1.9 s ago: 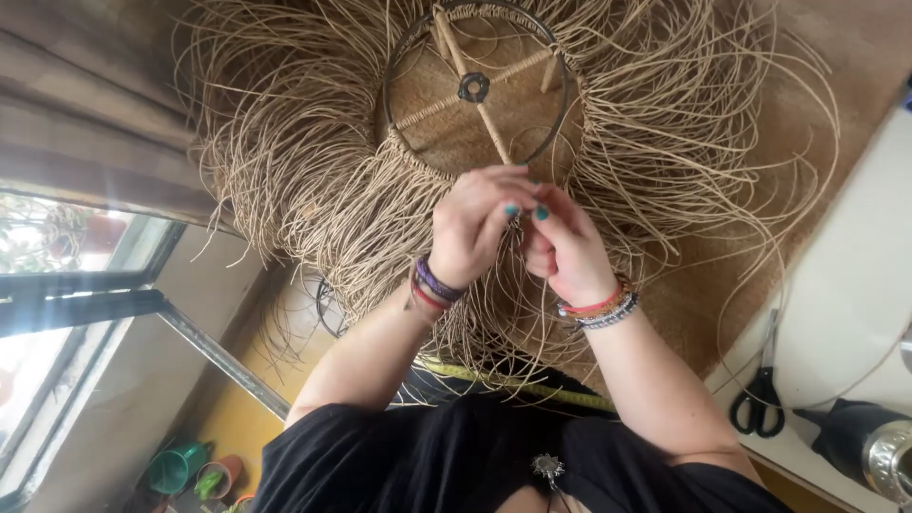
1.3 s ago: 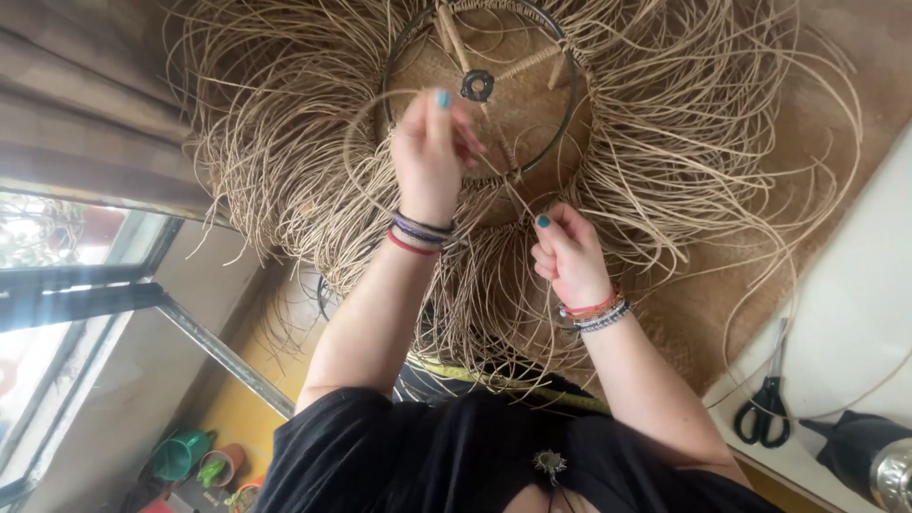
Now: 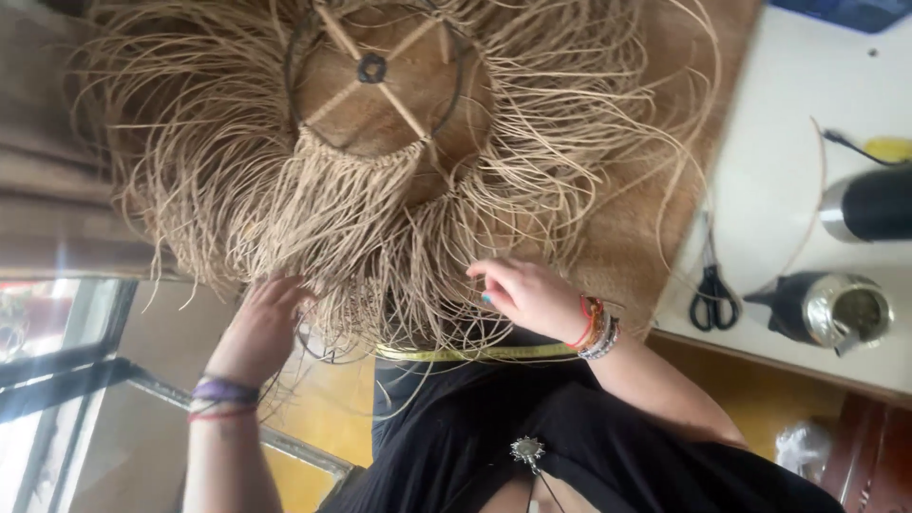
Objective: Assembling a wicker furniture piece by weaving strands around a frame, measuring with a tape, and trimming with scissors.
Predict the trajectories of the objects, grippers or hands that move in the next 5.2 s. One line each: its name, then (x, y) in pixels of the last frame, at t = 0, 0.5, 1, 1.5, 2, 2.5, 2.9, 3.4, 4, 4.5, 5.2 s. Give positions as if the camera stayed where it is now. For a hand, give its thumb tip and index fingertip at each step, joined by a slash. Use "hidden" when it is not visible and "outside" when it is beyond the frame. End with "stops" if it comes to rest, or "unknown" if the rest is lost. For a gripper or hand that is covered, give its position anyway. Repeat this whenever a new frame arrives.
thin tan wicker strand: hidden hidden hidden hidden (685, 139) (627, 282) (546, 352) (568, 362) (547, 312) (531, 319) (531, 305)
left hand: (290, 319)/(313, 295) (387, 183)/(382, 160) (419, 150)/(409, 142) (538, 197)/(532, 163) (634, 198)/(647, 172) (482, 306)/(510, 296) (328, 324)/(358, 318) (407, 443)/(435, 425) (549, 340)/(545, 332) (526, 336)/(524, 338) (520, 320)/(528, 315)
right hand: (488, 290)/(470, 268) (517, 211)/(502, 186) (458, 159)/(417, 114) (531, 236)/(526, 191) (646, 280)/(645, 255) (759, 148)/(716, 101) (594, 325)/(567, 251) (667, 231)/(653, 216) (542, 298)/(525, 302) (535, 302)/(524, 296) (548, 299)/(532, 299)

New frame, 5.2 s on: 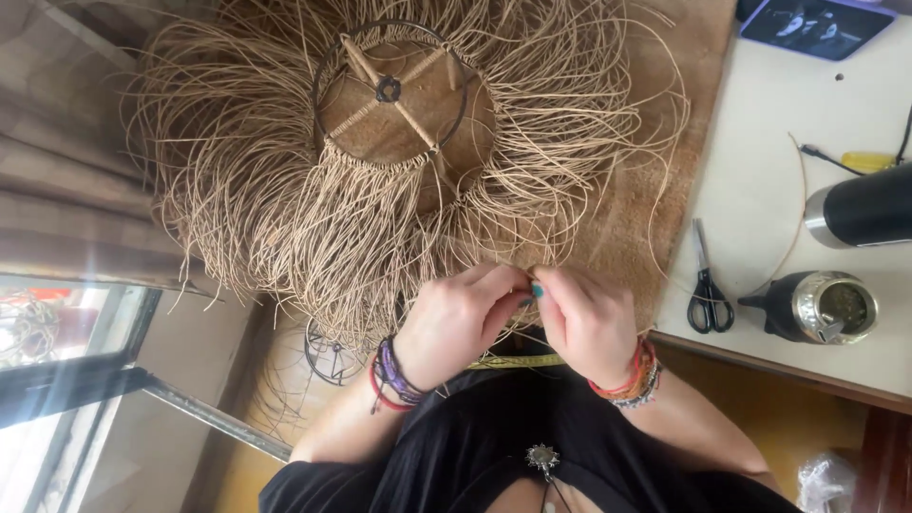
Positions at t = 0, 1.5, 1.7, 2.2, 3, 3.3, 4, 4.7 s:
thin tan wicker strand: (530, 282) (514, 258) (512, 260) (512, 262) (511, 299) (530, 290) (487, 263) (452, 131)
left hand: (519, 294)/(527, 288) (474, 238)/(476, 223) (467, 239)/(469, 226) (475, 240)/(479, 225) (342, 258)/(326, 195) (529, 303)/(525, 276) (403, 287)/(416, 289) (474, 223)/(446, 166)
right hand: (546, 279)/(531, 279) (563, 274)/(543, 272) (561, 279)/(542, 274) (556, 282)/(537, 280) (566, 283)/(561, 281) (550, 282)/(534, 283) (570, 255)/(562, 252) (471, 126)/(448, 123)

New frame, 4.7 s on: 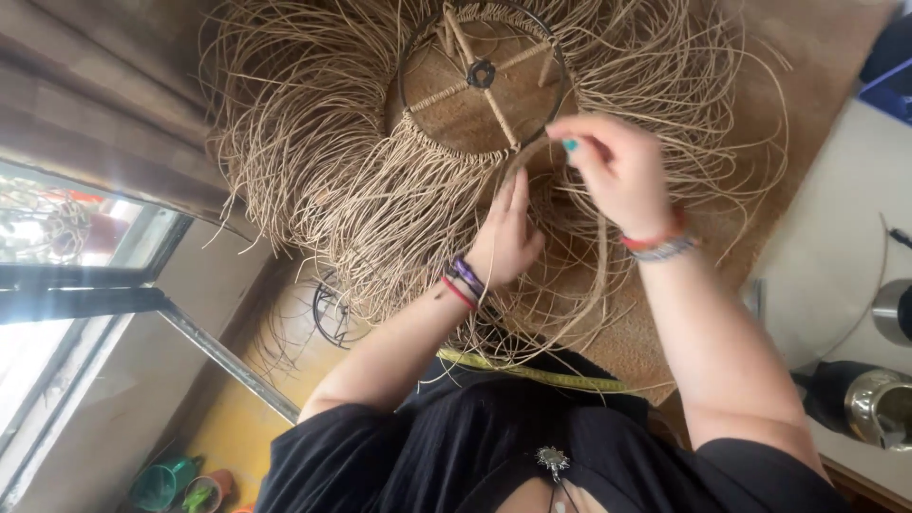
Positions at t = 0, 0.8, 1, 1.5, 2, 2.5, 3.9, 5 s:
thin tan wicker strand: (553, 140) (524, 181) (528, 189) (529, 184) (530, 183) (534, 201) (518, 204) hidden
left hand: (537, 234)/(524, 169) (528, 226)/(521, 223) (540, 237)/(539, 241) (503, 135)/(507, 86) (466, 311)/(488, 276) (547, 198)/(560, 180) (530, 208)/(531, 208) (584, 327)/(599, 316)
right hand: (574, 139)/(551, 130) (544, 179)/(527, 177) (559, 207)/(531, 206) (545, 197)/(537, 196) (546, 193)/(536, 203) (542, 194)/(534, 194) (516, 227)/(517, 233) (694, 294)/(702, 268)

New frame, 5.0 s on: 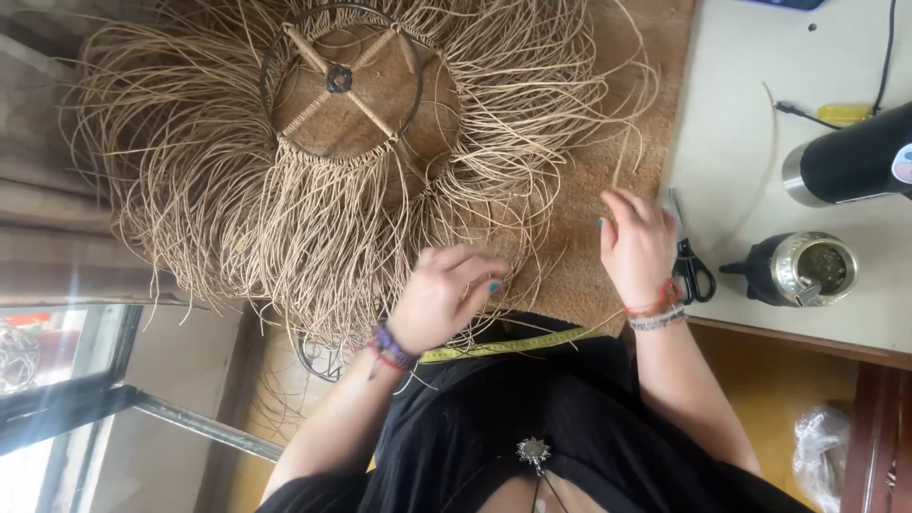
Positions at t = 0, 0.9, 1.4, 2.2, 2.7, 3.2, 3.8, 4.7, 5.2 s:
thin tan wicker strand: (621, 168) (590, 242) (528, 314) (608, 328) (579, 306) (498, 288) (500, 290) (471, 277) (489, 306)
left hand: (495, 282)/(506, 266) (422, 315)/(442, 286) (465, 314)/(483, 309) (408, 288)/(420, 299) (546, 358)/(551, 366) (394, 228)/(417, 236) (416, 244)/(458, 205) (387, 224)/(411, 267) (400, 270)/(337, 209)
right hand: (607, 219)/(604, 192) (621, 225)/(590, 205) (530, 319)/(516, 326) (670, 302)/(648, 289) (588, 284)/(574, 287) (549, 283)/(524, 284) (535, 302)/(523, 304) (492, 284)/(486, 302) (542, 302)/(534, 300)

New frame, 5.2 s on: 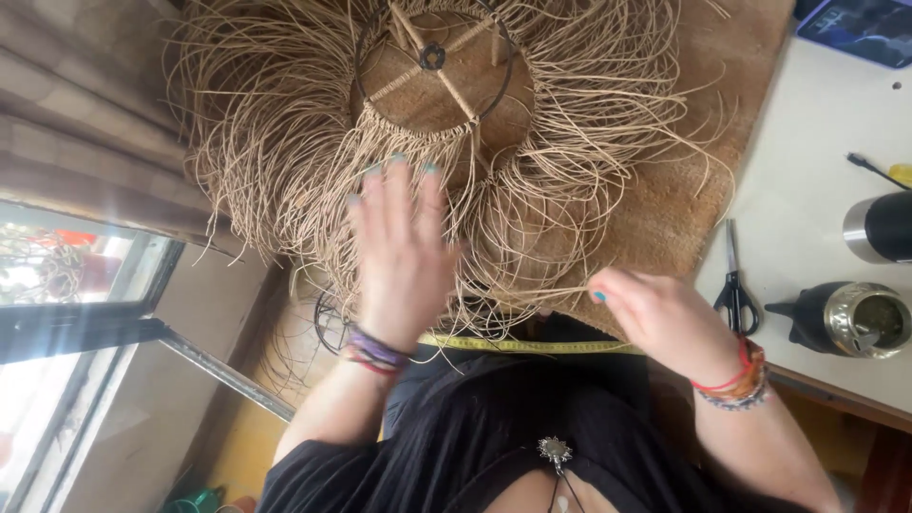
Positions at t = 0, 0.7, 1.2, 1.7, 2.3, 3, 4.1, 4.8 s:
thin tan wicker strand: (542, 295) (544, 273) (509, 254) (534, 194) (491, 150) (502, 144) stops
left hand: (470, 241)/(430, 168) (472, 269)/(485, 269) (437, 271)/(441, 269) (498, 191)/(494, 143) (502, 179)/(474, 159) (489, 123)/(490, 124) (474, 186)/(470, 149) (462, 132)/(463, 99)
right hand: (605, 296)/(596, 293) (618, 281)/(613, 276) (588, 259)/(581, 256) (546, 89)/(525, 73) (477, 118)/(467, 119) (509, 155)/(509, 149) (509, 155)/(500, 165) (520, 152)/(509, 160)

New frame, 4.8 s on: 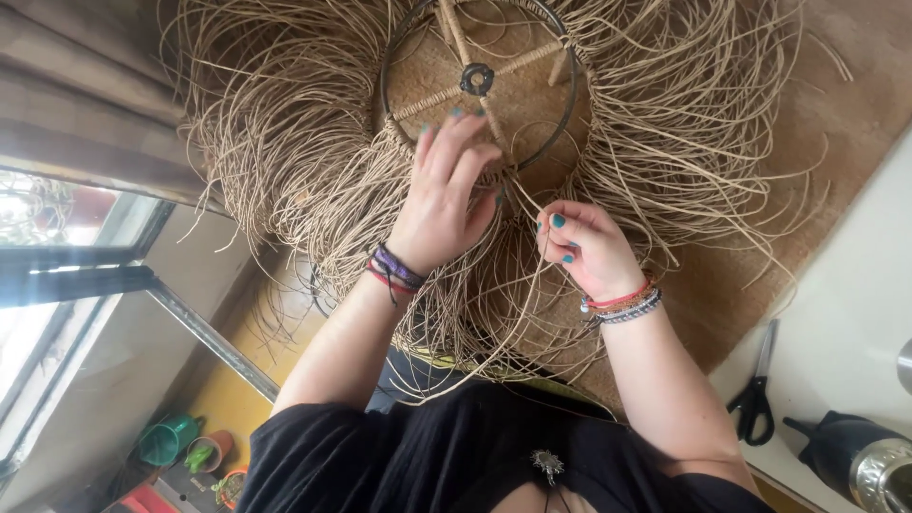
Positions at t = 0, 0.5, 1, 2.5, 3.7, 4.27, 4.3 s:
thin tan wicker strand: (527, 202) (523, 195) (512, 182) hidden hidden hidden hidden
left hand: (490, 187)/(498, 156) (516, 166)/(512, 212) (441, 74)/(440, 129) (407, 340)/(411, 312) (440, 281)/(428, 259) (474, 222)/(373, 143) (474, 223)/(374, 145)
right hand: (552, 220)/(538, 225) (538, 215)/(541, 216) (540, 229)/(547, 234) (490, 220)/(461, 185) (427, 181)/(445, 161) (502, 107)/(490, 71) (495, 107)/(482, 62)

